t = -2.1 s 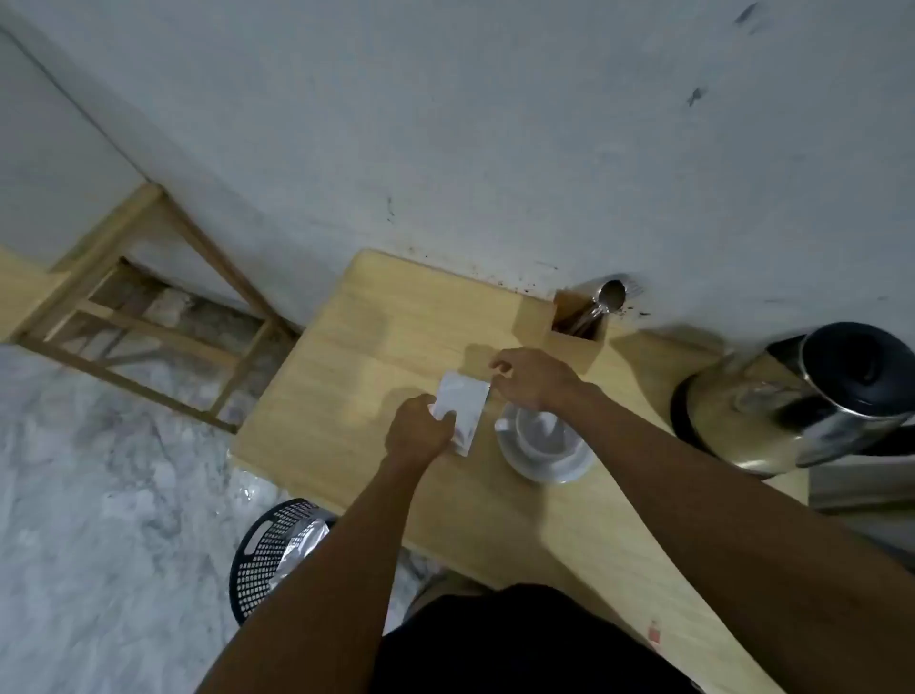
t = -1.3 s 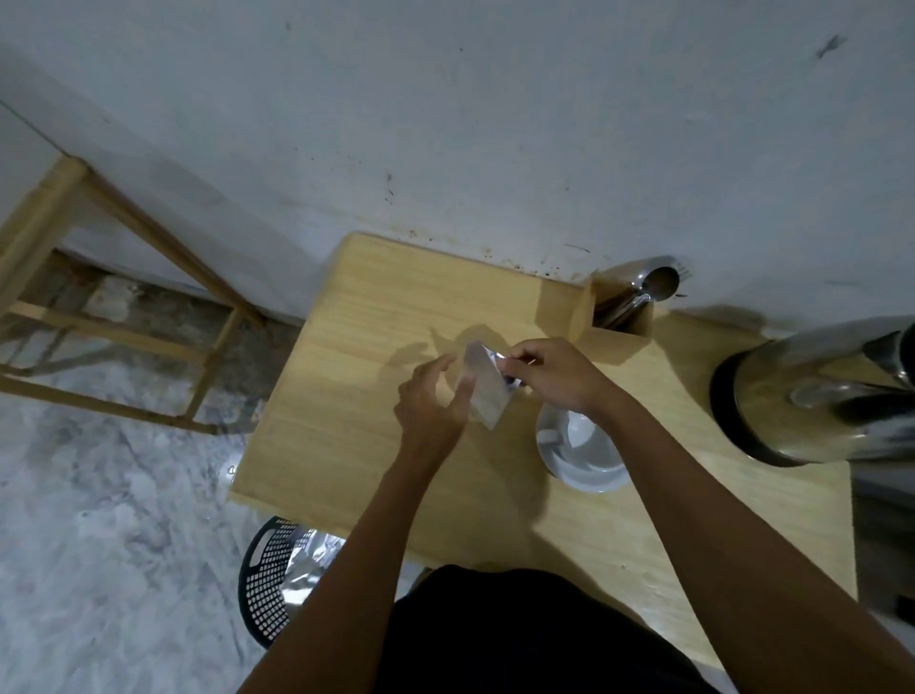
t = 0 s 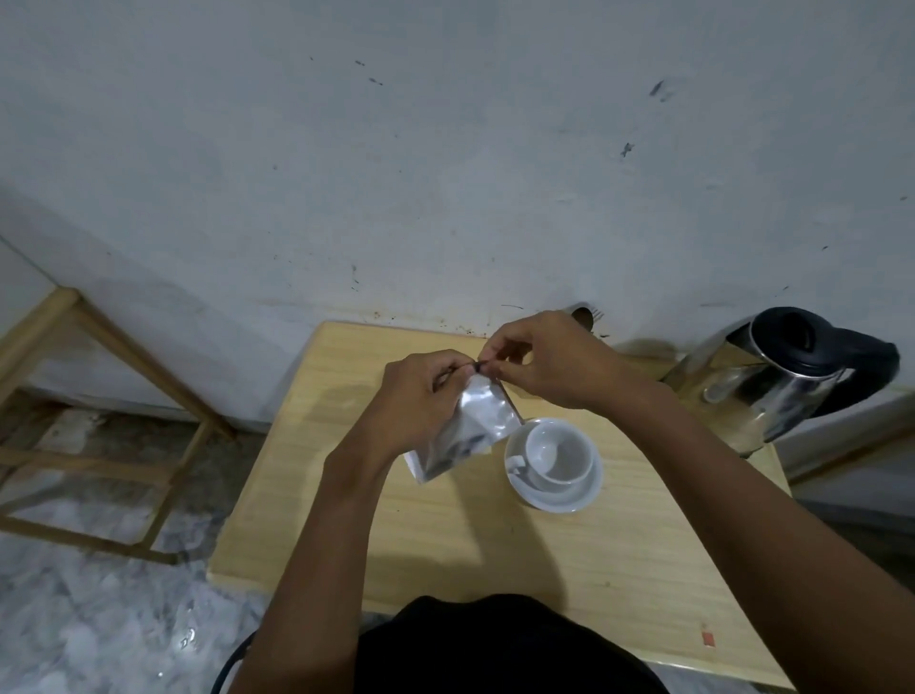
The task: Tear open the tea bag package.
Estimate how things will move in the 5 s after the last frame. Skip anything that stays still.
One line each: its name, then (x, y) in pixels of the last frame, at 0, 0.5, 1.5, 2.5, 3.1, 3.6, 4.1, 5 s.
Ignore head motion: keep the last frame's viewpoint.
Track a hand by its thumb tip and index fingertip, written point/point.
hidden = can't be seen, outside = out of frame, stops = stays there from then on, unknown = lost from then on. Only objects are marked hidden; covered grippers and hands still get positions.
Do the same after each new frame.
silver foil tea packet: (466, 425) (470, 427) (477, 423) (486, 420) (488, 418) (493, 411) (491, 421) (490, 418)
left hand: (467, 368)/(481, 375) (472, 367)/(484, 379) (475, 349)/(498, 362) (484, 347)/(505, 363) (487, 355)/(507, 364) (497, 353)/(515, 366) (506, 352)/(515, 383) (492, 376)/(513, 391)
right hand: (483, 368)/(480, 366) (484, 370)/(483, 370) (489, 358)/(490, 356) (501, 355)/(503, 356) (497, 360)/(493, 358) (508, 366)/(511, 358) (522, 362)/(521, 361) (524, 388)/(518, 388)

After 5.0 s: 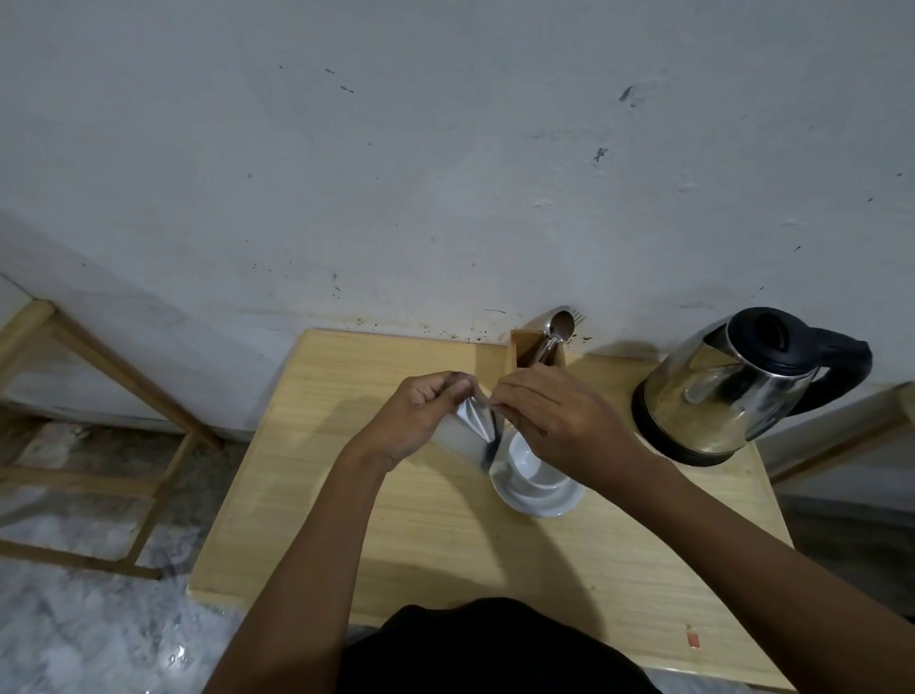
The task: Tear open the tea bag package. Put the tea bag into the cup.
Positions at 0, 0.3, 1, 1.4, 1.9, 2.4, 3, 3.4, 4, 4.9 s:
silver foil tea packet: (467, 426) (465, 422) (391, 434) (390, 447) (481, 441) (541, 468) (568, 451) (561, 443) (552, 444) (552, 446)
narrow foil strip: hidden (501, 404) (445, 465) (427, 475) stops
left hand: (470, 384)/(491, 398) (467, 382)/(484, 399) (380, 402)/(396, 410) (376, 413)/(387, 415) (476, 411)/(474, 436) (533, 437)/(511, 459) (506, 460)/(494, 439) (503, 470)/(509, 458) (498, 469)/(506, 453) (510, 457)/(513, 436)
right hand: (501, 395)/(495, 395) (516, 405)/(513, 406) (449, 438)/(445, 427) (452, 439)/(445, 434) (509, 443)/(507, 464) (543, 521)/(557, 469) (604, 479)/(601, 464) (594, 452)/(597, 440) (582, 443)/(578, 436) (583, 444)/(577, 441)

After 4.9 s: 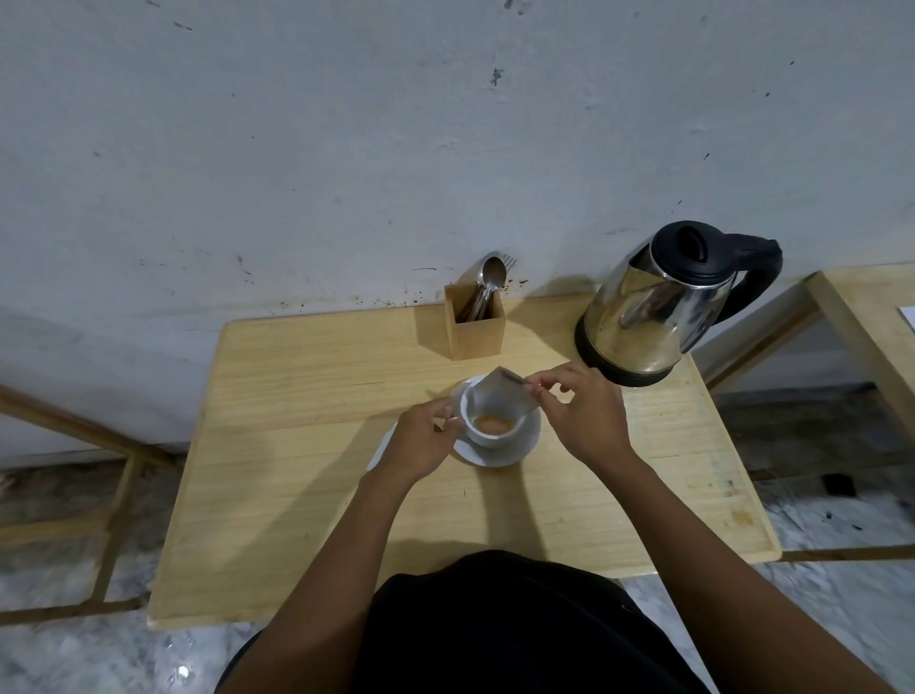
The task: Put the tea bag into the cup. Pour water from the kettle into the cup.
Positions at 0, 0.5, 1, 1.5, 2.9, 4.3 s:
silver foil tea packet: (500, 396) (496, 399) (498, 393) (497, 390) (461, 397) (389, 434)
left hand: (462, 415)/(462, 394) (479, 401)/(476, 399) (486, 401)/(480, 405) (490, 396)/(479, 393) (447, 399)/(449, 418) (467, 416)/(463, 416)
right hand: (529, 388)/(524, 386) (523, 398)/(518, 390) (524, 383)/(523, 386) (520, 383)/(519, 385) (488, 396)/(479, 403) (607, 370)/(588, 367)

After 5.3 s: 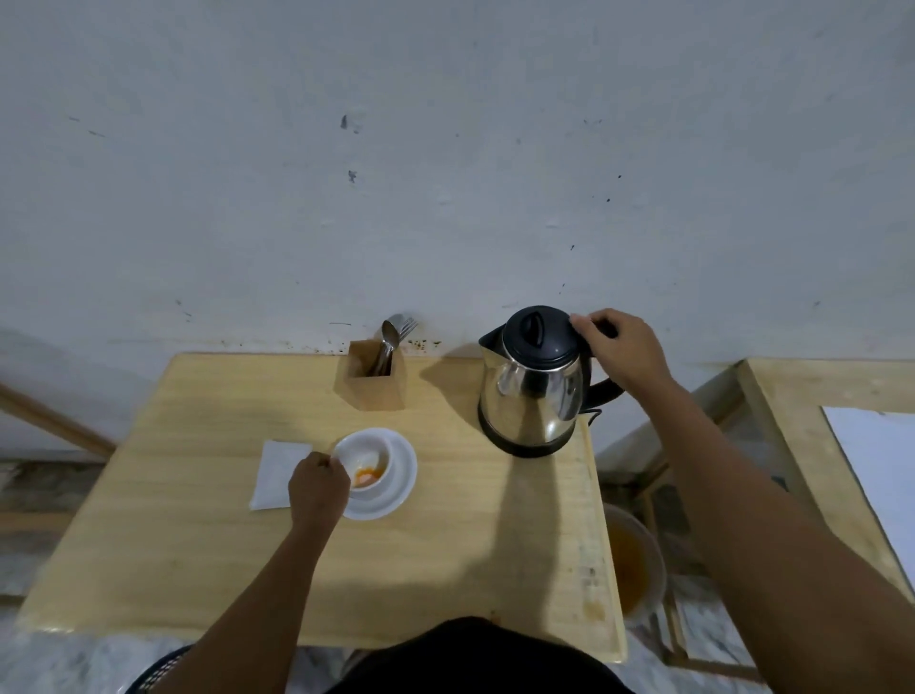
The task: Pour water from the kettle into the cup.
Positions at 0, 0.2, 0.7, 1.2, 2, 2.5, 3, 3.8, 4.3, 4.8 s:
steel electric kettle: (533, 381) (536, 381) (538, 379) (521, 361) (450, 422) (446, 427) (454, 417) (460, 415) (460, 406) (460, 398)
left hand: (329, 464)/(336, 482) (332, 462)/(338, 482) (333, 459)/(339, 476) (335, 460)/(344, 472) (333, 460)/(339, 459) stops
right hand: (573, 314)/(579, 333) (576, 315)/(597, 352) (578, 318)/(625, 354) (542, 298)/(601, 330) (378, 372)/(416, 353) (346, 397)/(383, 370) (351, 392)/(389, 361) (354, 390)/(400, 360) (354, 382)/(399, 353) (353, 378)/(399, 348)

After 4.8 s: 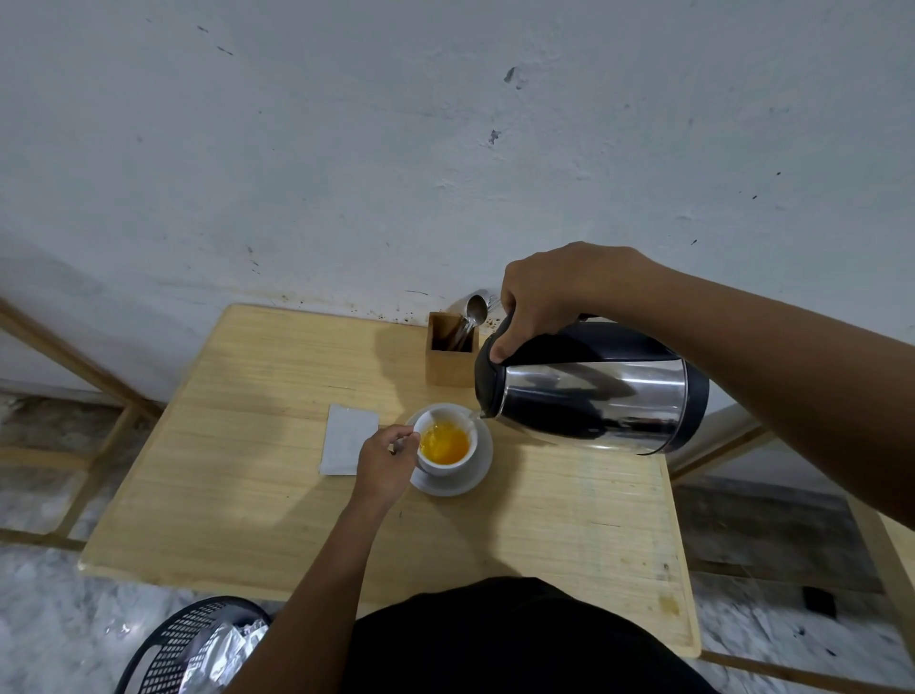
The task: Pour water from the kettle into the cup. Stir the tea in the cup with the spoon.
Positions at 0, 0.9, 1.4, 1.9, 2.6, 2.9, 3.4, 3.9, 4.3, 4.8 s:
steel electric kettle: (589, 388) (583, 393) (578, 412) (620, 393) (633, 369) stops
metal spoon: (469, 322) (469, 322) (469, 322) (469, 322) (469, 322) (469, 322) (469, 322) (469, 322) (470, 325) (475, 299)
right hand: (487, 356)/(526, 329) (485, 357)/(526, 332) (537, 353)/(575, 352) (702, 326)/(715, 371) (727, 320)/(739, 357) (718, 322)/(726, 360) (727, 321)/(712, 320) (515, 361)/(507, 372) (472, 318)/(482, 323) (495, 287)/(498, 289)

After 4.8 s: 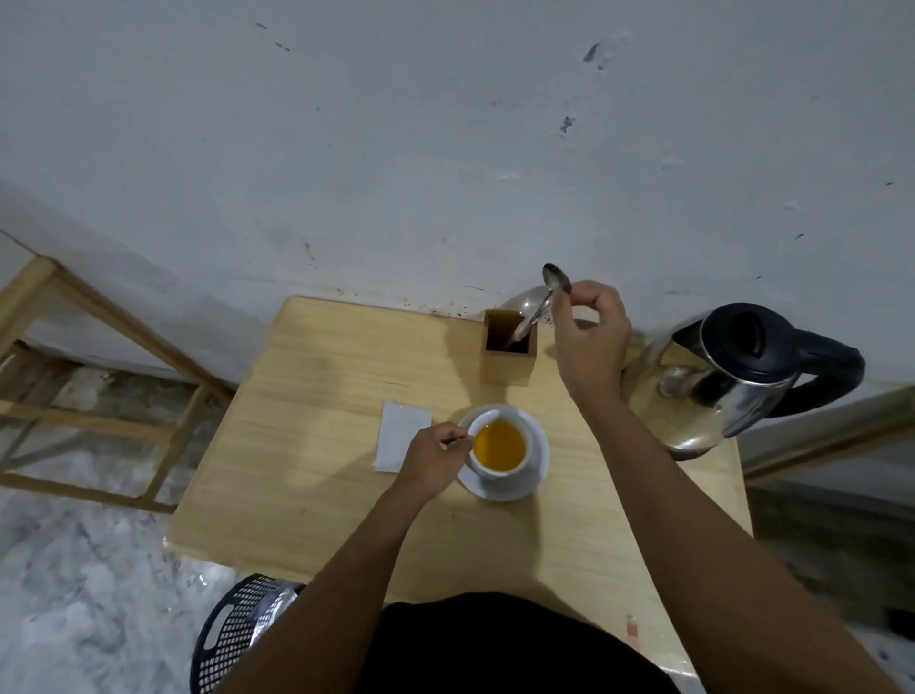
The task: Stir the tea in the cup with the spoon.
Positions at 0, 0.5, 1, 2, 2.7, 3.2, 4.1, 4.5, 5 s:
metal spoon: (539, 305) (565, 414) (531, 451) (511, 446) (519, 446) (515, 453) (513, 456) (522, 451) (544, 454)
right hand: (562, 293)/(564, 295) (562, 413)/(555, 416) (540, 459)/(543, 463) (519, 433)/(527, 425) (526, 435)/(540, 425) (524, 436)/(536, 428) (531, 432)/(537, 428) (558, 448)/(555, 458) (571, 483)/(566, 469)

